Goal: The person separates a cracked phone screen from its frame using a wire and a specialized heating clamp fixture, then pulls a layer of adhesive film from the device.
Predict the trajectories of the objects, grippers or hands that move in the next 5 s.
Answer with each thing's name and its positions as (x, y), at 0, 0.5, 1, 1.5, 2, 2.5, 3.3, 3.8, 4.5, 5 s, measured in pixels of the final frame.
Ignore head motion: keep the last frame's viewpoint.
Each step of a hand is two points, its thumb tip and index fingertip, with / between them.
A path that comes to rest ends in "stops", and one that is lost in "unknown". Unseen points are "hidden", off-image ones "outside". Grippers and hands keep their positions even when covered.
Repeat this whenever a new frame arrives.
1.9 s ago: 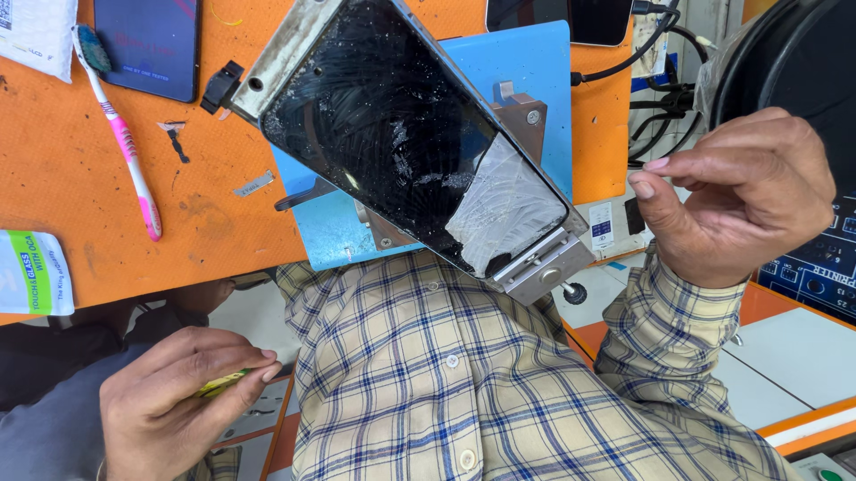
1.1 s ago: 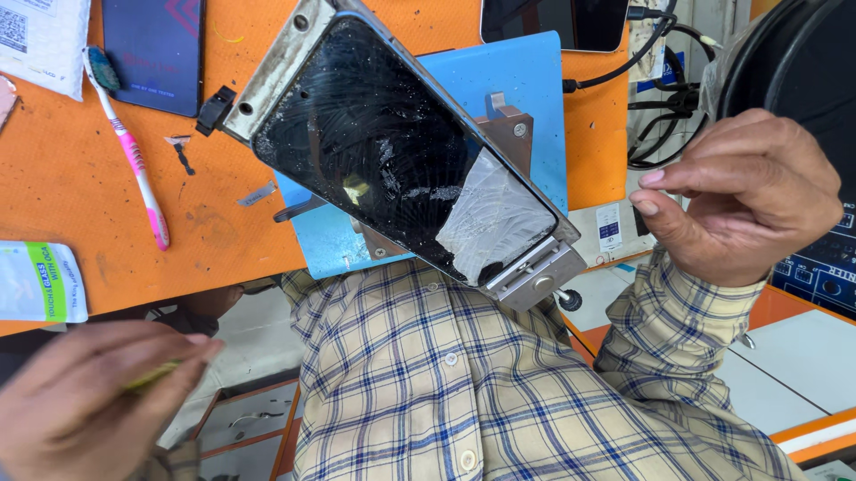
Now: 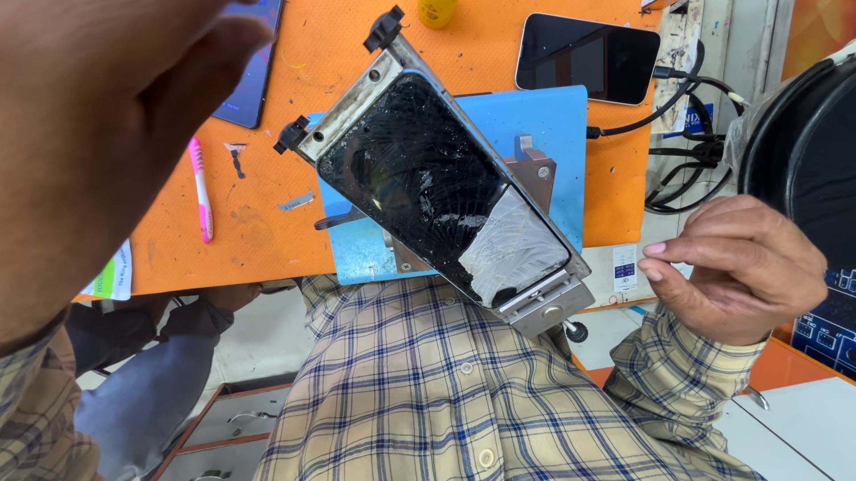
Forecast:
yellow-green spool of cutting wire: hidden hidden hidden hidden hidden hidden hidden hidden (125, 453) (160, 410)
left hand: (242, 49)/(248, 19) (437, 159)/(459, 135) (498, 220)/(524, 194) (503, 248)/(536, 216) (510, 277)/(545, 236) (520, 287)/(561, 242) (506, 322)/(573, 261) (393, 443)/(410, 396) (205, 421)/(193, 402) (221, 376)/(205, 365)
right hand: (638, 253)/(665, 241) (623, 265)/(647, 253) (614, 265)/(645, 245) (616, 264)/(643, 242) (613, 266)/(639, 246) (616, 261)/(643, 243) (758, 257)/(767, 254) (629, 343)/(686, 299) (748, 251)/(816, 237) (536, 285)/(542, 257)

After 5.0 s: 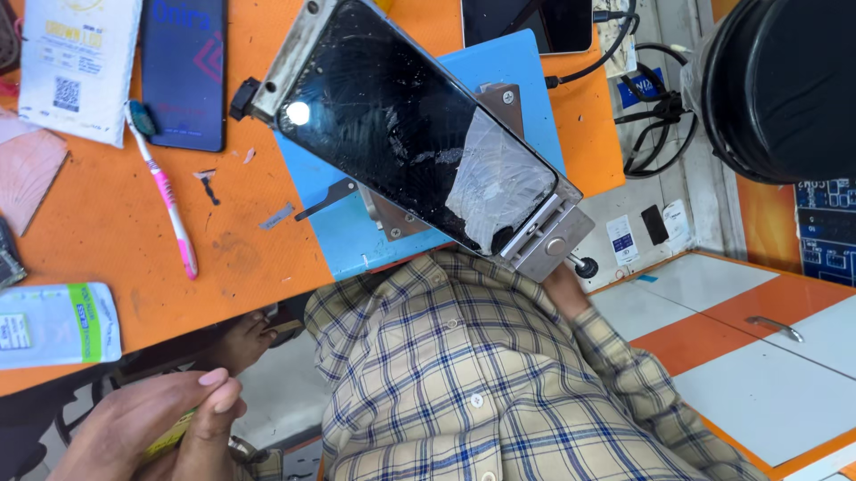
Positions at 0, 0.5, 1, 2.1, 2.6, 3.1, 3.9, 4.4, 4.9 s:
metal clamp fixture with cracked phone: (417, 131) (417, 131) (417, 131) (449, 115) (458, 92) (473, 109) (459, 137) stops
yellow-green spool of cutting wire: (169, 438) (83, 395) (142, 372) (160, 379) (139, 400) (161, 410) (366, 442) (351, 393) (324, 355)
left hand: (226, 395)/(209, 386) (144, 345)/(126, 351) (207, 327)/(182, 338) (220, 314)/(189, 316) (201, 330)/(162, 334) (224, 352)/(183, 348) (400, 410)/(348, 407) (402, 426)/(382, 385) (387, 367)/(345, 322)
right hand: (528, 260)/(528, 231) (596, 299)/(611, 235) (586, 299)/(616, 272) (478, 355)/(508, 343) (387, 355)/(425, 358) (359, 351)/(395, 361) (438, 424)/(426, 386) (683, 304)/(647, 356) (530, 263)/(536, 247)

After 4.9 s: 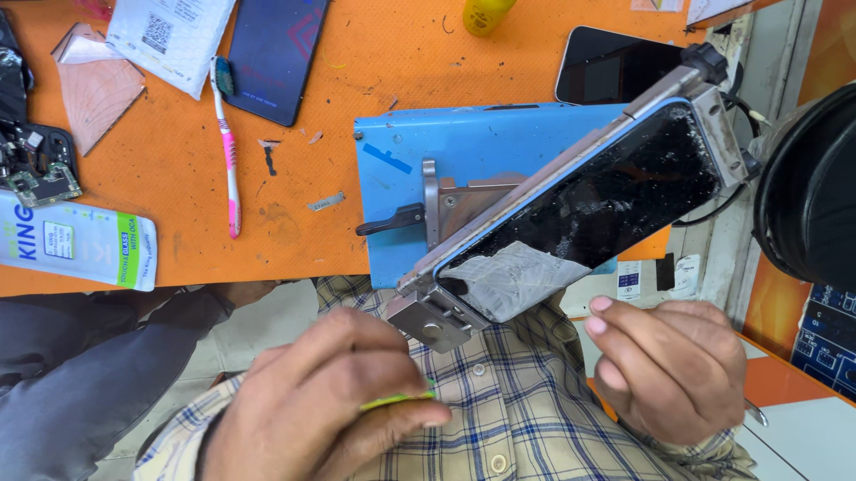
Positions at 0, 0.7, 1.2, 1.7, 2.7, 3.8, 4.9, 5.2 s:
yellow-green spool of cutting wire: (395, 400) (420, 237) (424, 227) (461, 221) (365, 262) (359, 317) (345, 288) (350, 290)
left hand: (449, 425)/(425, 376) (470, 260)/(463, 214) (477, 261)/(470, 224) (490, 247)/(493, 207) (419, 284)/(404, 239) (410, 341)/(402, 290) (407, 308)/(368, 251) (411, 312)/(366, 253)
right hand: (589, 339)/(598, 323) (601, 271)/(642, 280) (581, 294)/(619, 302) (588, 293)/(621, 301) (574, 299)/(600, 303) (595, 296)/(622, 298) (575, 328)/(595, 334) (573, 337)/(595, 342)

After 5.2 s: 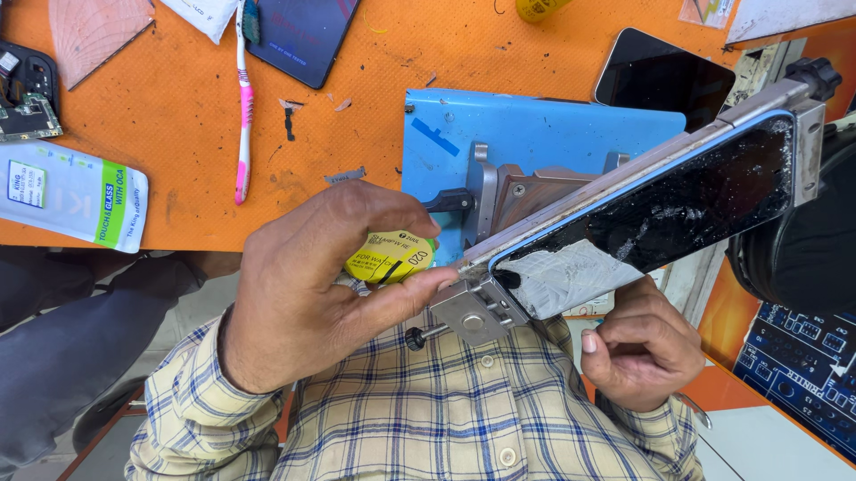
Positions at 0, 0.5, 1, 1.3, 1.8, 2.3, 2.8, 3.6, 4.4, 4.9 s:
yellow-green spool of cutting wire: (389, 257) (368, 239) (339, 214) (327, 200) (337, 200) (352, 220) (367, 221) (356, 211) (301, 200) (281, 197)
left hand: (448, 286)/(413, 219) (431, 264)/(386, 187) (399, 236)/(343, 161) (388, 223)/(319, 141) (405, 216)/(362, 144) (418, 230)/(393, 177) (426, 258)/(409, 195) (423, 228)/(389, 175) (371, 220)/(329, 168) (349, 216)/(295, 148)
right hand: (583, 328)/(602, 335) (567, 328)/(588, 332) (561, 326)/(559, 314) (551, 332)/(552, 317) (547, 343)/(549, 331) (546, 350)/(548, 339) (553, 347)/(549, 345) (562, 346)/(544, 346) (568, 340)/(548, 335) (558, 338)/(542, 335)

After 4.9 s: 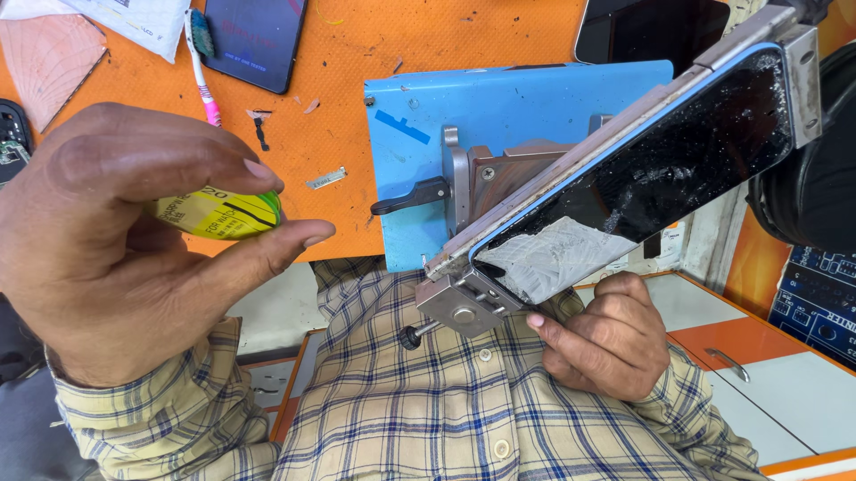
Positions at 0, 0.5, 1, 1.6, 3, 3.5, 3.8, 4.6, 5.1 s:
yellow-green spool of cutting wire: (221, 214) (243, 209) (285, 210) (322, 209) (159, 179) (196, 192) (249, 205) (340, 268) (362, 322)
left hand: (305, 224)/(223, 160) (329, 223)/(259, 161) (379, 235)/(314, 167) (403, 240)/(357, 167) (267, 219)/(171, 129) (295, 234)/(214, 141) (339, 237)/(265, 152) (421, 312)/(382, 250) (409, 348)/(385, 296)
right hand: (557, 319)/(537, 320) (541, 322)/(539, 337) (541, 331)/(541, 346) (542, 337)/(550, 350) (555, 312)/(537, 319) (535, 331)/(535, 337) (532, 349)/(542, 347) (523, 353)/(535, 339) (541, 349)/(561, 319)

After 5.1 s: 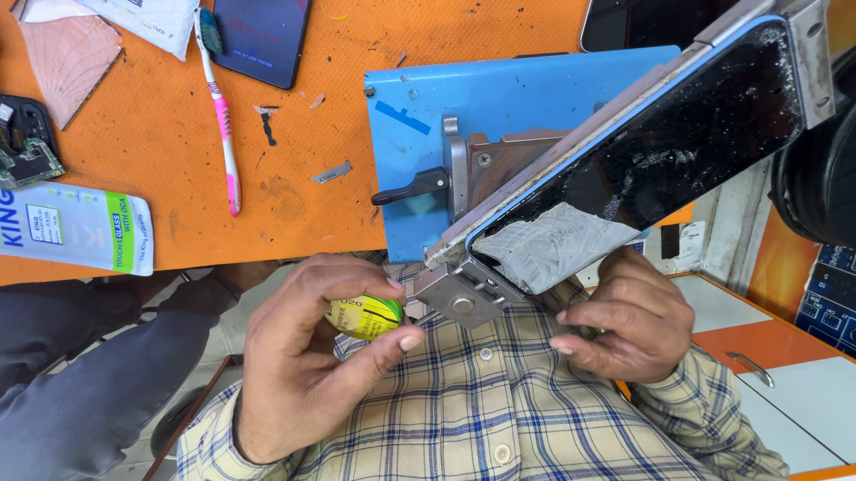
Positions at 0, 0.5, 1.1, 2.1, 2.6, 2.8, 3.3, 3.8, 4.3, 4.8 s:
metal clamp fixture with cracked phone: (637, 159) (621, 141) (616, 149) stops
yellow-green spool of cutting wire: (365, 317) (412, 329) (413, 343) (335, 328) (307, 297) (306, 294) (339, 294) (368, 303) (396, 312) hidden
left hand: (412, 342)/(388, 290) (449, 348)/(426, 304) (452, 359)/(437, 324) (386, 330)/(356, 303) (366, 335)/(375, 296) (362, 332)/(371, 294) (380, 329)/(402, 298) (413, 338)/(408, 308) (416, 336)/(407, 295) (425, 337)/(418, 302)
right hand: (548, 345)/(569, 314) (584, 314)/(610, 295) (776, 320)/(712, 335) (601, 307)/(603, 290) (600, 310)/(611, 284) (600, 311)/(617, 286) (609, 311)/(625, 296) (621, 316)/(637, 303) (637, 315)/(653, 307) (655, 307)/(659, 312)

